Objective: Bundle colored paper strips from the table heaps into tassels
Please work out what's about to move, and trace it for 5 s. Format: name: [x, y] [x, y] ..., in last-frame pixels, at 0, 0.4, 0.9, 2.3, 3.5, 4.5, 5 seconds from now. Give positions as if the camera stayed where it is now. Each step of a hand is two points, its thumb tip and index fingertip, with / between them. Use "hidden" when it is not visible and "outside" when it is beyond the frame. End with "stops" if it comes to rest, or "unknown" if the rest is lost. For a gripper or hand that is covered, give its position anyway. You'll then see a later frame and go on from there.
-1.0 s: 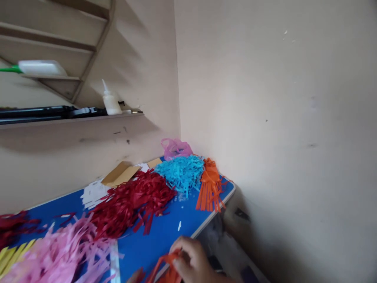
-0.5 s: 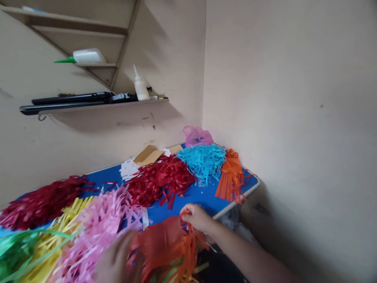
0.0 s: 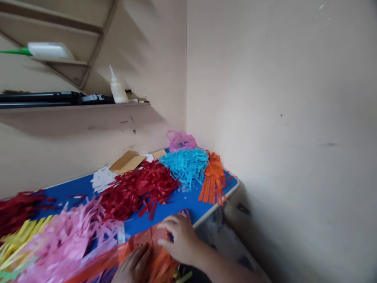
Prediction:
orange fringed paper tassel: [150, 244] [152, 241] [158, 236] [156, 247] [157, 245] [158, 239] [158, 239]
left hand: [142, 268]/[151, 251] [147, 260]/[148, 248] [140, 253]/[149, 247] [151, 258]/[154, 255] [146, 243]/[143, 251] [146, 252]/[150, 251] [147, 240]/[143, 250]
right hand: [158, 244]/[155, 229] [172, 219]/[169, 209] [182, 208]/[186, 212] [166, 245]/[165, 248] [168, 230]/[171, 231] [172, 233]/[173, 233] [169, 227]/[172, 229]

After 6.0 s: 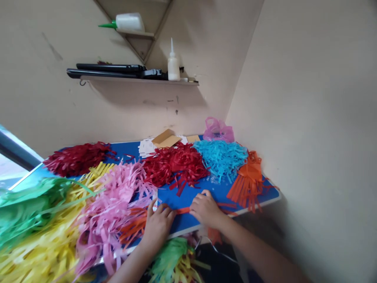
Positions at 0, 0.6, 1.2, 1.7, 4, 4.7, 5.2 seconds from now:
orange fringed paper tassel: [183, 211] [184, 209] [183, 208] [184, 215] [185, 245] [185, 253] [185, 260]
right hand: [189, 213]/[193, 212] [194, 204]/[198, 205] [186, 207]/[187, 206] [195, 213]/[199, 211] [183, 267]/[191, 253] [200, 206]/[197, 205] [190, 244]/[187, 241]

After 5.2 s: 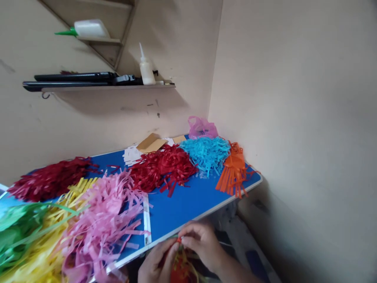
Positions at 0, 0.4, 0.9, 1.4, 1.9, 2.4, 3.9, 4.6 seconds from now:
orange fringed paper tassel: [178, 255] [179, 263] [181, 269] [179, 268] [183, 269] [183, 273] [186, 279] [173, 272]
white string: hidden hidden hidden hidden hidden hidden [203, 254] [205, 226]
left hand: [178, 248]/[177, 242] [177, 247]/[178, 245] [178, 253]/[180, 252] [178, 255]/[179, 255] [177, 257]/[181, 255] [180, 258]/[180, 264] [192, 246]/[193, 255] [172, 236]/[171, 242]
right hand: [180, 240]/[179, 238] [179, 244]/[181, 240] [179, 250]/[180, 243] [179, 248]/[182, 248] [181, 247]/[181, 249] [185, 251]/[183, 255] [206, 244]/[206, 246] [271, 185]/[269, 185]

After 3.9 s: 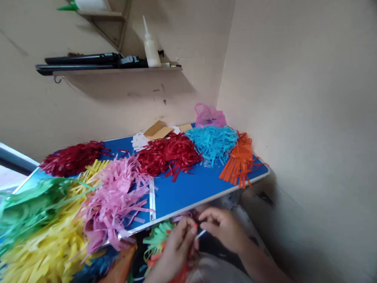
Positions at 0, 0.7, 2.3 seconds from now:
orange fringed paper tassel: [184, 252] [174, 245] hidden
white string: [201, 233] [205, 210] [184, 226]
left hand: [191, 225]/[192, 233] [173, 216]/[173, 220] unknown
right hand: [204, 225]/[204, 227] [278, 176]/[275, 177] [188, 229]/[187, 237]

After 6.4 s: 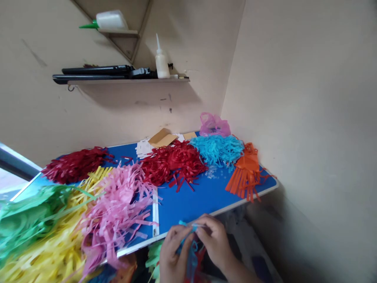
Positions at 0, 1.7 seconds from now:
left hand: [192, 237]/[194, 231] [196, 265]/[195, 252]
right hand: [197, 228]/[193, 232] [194, 183]/[191, 182]

